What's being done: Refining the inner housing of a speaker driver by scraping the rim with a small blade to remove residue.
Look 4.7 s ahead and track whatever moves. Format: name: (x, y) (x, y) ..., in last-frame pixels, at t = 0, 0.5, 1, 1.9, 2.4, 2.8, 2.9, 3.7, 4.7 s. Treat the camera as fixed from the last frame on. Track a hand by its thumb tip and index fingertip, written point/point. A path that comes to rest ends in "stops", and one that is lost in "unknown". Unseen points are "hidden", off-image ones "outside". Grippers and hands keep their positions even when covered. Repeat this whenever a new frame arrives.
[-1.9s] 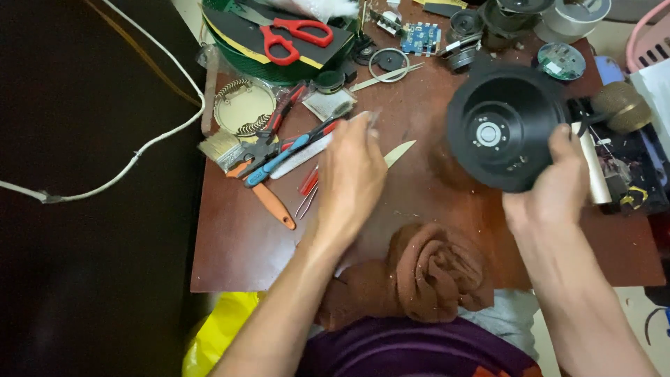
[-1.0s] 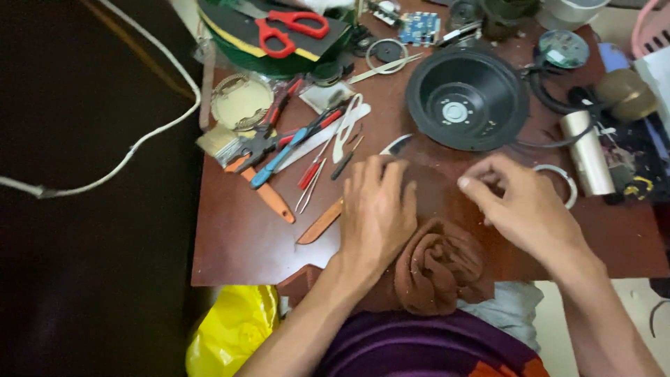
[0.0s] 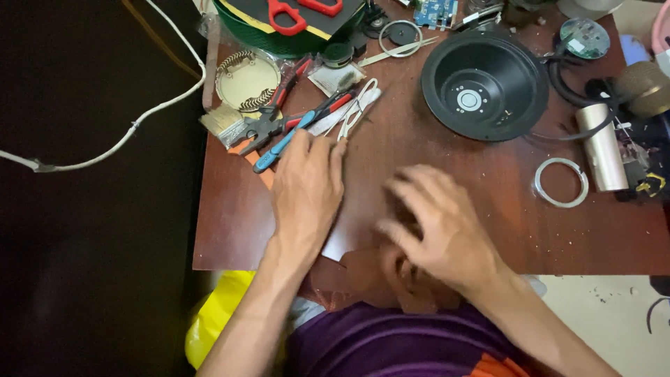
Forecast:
black round speaker housing: (484, 86) (484, 86) (492, 93) (519, 149) (466, 151) (459, 142) (457, 142) (444, 146) (441, 145)
wooden-handled knife: (362, 158) (362, 142) (363, 140) (360, 147) stops
small razor blade: hidden hidden hidden hidden (384, 106) (431, 90) (450, 95) (470, 96) (455, 91)
left hand: (342, 144)/(333, 150) (370, 172)/(362, 158) (367, 165)/(359, 155) (382, 149)/(364, 143) (390, 114)/(395, 124) (426, 102)/(429, 90) (443, 106)/(446, 99) (465, 103)/(465, 116) (455, 99)/(454, 105)
right hand: (379, 224)/(390, 184) (402, 200)/(396, 183) (496, 135)/(496, 120) (530, 150)/(542, 177) (494, 158)/(497, 161) (473, 157)/(476, 151) (474, 155)/(478, 146) (476, 171)/(504, 144) (475, 171)/(496, 155)

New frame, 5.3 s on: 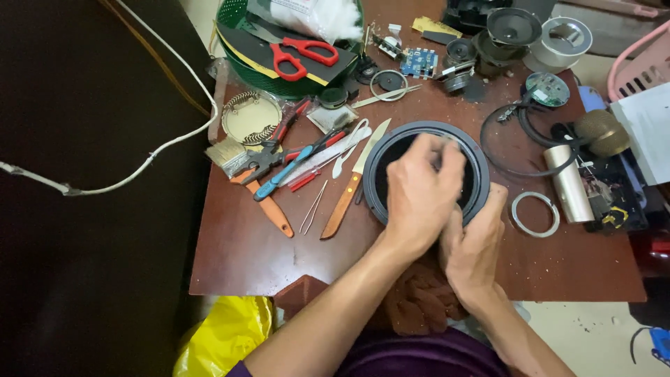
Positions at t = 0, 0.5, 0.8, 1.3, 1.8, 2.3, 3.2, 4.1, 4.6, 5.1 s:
small razor blade: (448, 141) (450, 140) (444, 137) (444, 136) (454, 143) (458, 144) (452, 139) (463, 143) (456, 138) (473, 158)
left hand: (451, 146)/(453, 154) (450, 146)/(451, 156) (442, 144)/(445, 154) (443, 144)/(445, 154) (456, 152)/(452, 159) (457, 152)/(452, 158) (453, 146)/(451, 154) (460, 151)/(454, 158) (454, 146)/(452, 153) (465, 163)/(462, 171)

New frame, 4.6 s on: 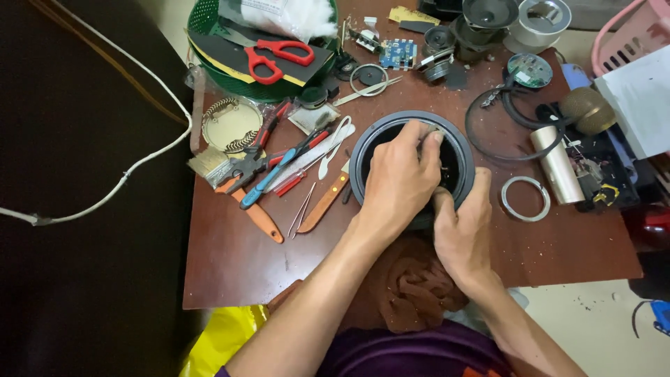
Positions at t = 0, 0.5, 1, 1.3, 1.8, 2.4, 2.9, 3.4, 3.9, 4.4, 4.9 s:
small razor blade: (435, 130) (455, 149) (446, 136) (451, 146) (431, 125) (446, 142) (447, 139) (438, 140) (448, 141) (454, 136) (451, 134)
left hand: (434, 138)/(434, 146) (447, 154)/(445, 163) (443, 144)/(438, 152) (446, 153)/(447, 159) (427, 134)/(431, 133) (441, 148)/(443, 147) (438, 148)/(442, 156) (436, 141)/(437, 158) (442, 145)/(440, 145) (449, 142)/(447, 152) (448, 142)/(445, 151)
right hand: (448, 191)/(458, 179) (449, 189)/(460, 178) (448, 190)/(459, 178) (450, 188)/(460, 176) (461, 176)/(458, 167) (471, 154)/(466, 159) (464, 151)/(467, 160) (460, 145)/(466, 167) (479, 150)/(464, 160) (475, 146)/(474, 142) (476, 146)/(471, 141)

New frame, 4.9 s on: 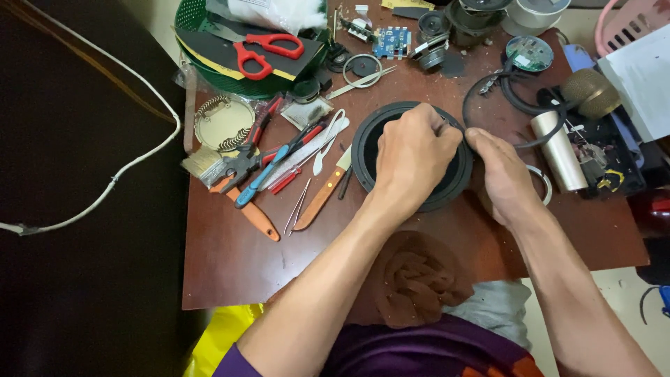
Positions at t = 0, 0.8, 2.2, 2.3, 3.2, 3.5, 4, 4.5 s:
black round speaker housing: (412, 156) (411, 155) (407, 160) (406, 159) (399, 157) stops
small razor blade: (445, 125) (448, 124) (436, 119) (429, 115) (424, 117) (423, 115) (434, 124) (336, 111)
left hand: (442, 133)/(440, 143) (444, 130)/(444, 135) (434, 127)/(434, 129) (427, 122)/(427, 126) (423, 124)/(421, 128) (423, 121)/(419, 127) (428, 133)/(429, 135) (337, 116)/(333, 111)
right hand: (472, 136)/(468, 131) (469, 137)/(454, 146) (471, 148)/(466, 177) (473, 149)/(465, 179) (469, 152)/(459, 181) (469, 153)/(462, 183) (465, 155)/(461, 183) (450, 126)/(450, 155)

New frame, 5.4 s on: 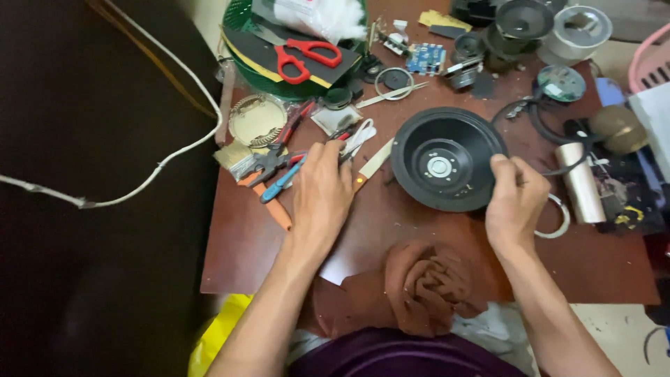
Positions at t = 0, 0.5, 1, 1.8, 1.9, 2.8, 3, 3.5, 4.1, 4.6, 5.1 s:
black round speaker housing: (448, 159) (438, 165) (439, 175) (437, 172) (432, 174) (431, 179) (426, 179) stops
wooden-handled knife: (359, 180) (360, 177) (348, 174) (384, 170) (383, 169) (369, 146) (375, 142) (370, 141) (372, 155) (365, 151) (366, 151)
left hand: (345, 165)/(342, 145) (371, 185)/(362, 177) (356, 176)/(355, 160) (437, 161)/(441, 151) (435, 156)/(435, 150) (446, 142)/(432, 149) (451, 148)/(442, 152) (452, 145)/(435, 154) (456, 153)/(439, 162) (449, 152)/(431, 154) (451, 146)/(431, 157)
right hand: (500, 159)/(515, 193) (490, 164)/(488, 161) (501, 170)/(490, 191) (501, 160)/(481, 140) (483, 170)/(474, 136) (467, 184)/(465, 163) (465, 186)/(454, 174) (460, 183)/(450, 184) stops

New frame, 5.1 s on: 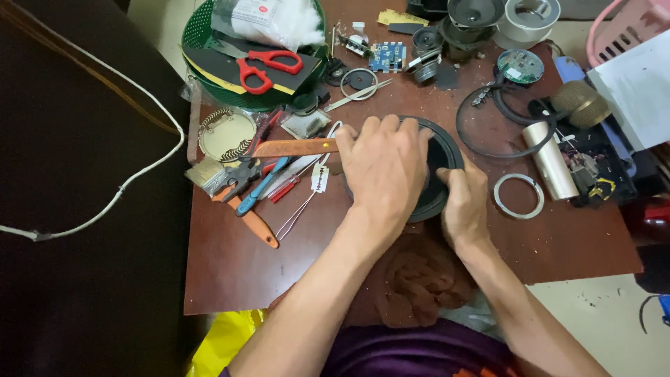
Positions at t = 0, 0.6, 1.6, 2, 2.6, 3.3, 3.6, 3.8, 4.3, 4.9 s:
wooden-handled knife: (344, 143) (351, 151) (340, 149) (334, 154) (353, 157) (330, 158) (333, 160) stops
left hand: (427, 128)/(409, 142) (440, 136)/(417, 151) (424, 127)/(405, 140) (417, 128)/(396, 139) (426, 145)/(419, 149) (399, 133)/(390, 136) (405, 135)/(392, 136) (407, 135)/(394, 138) (402, 136)/(388, 138) (407, 131)/(395, 138)

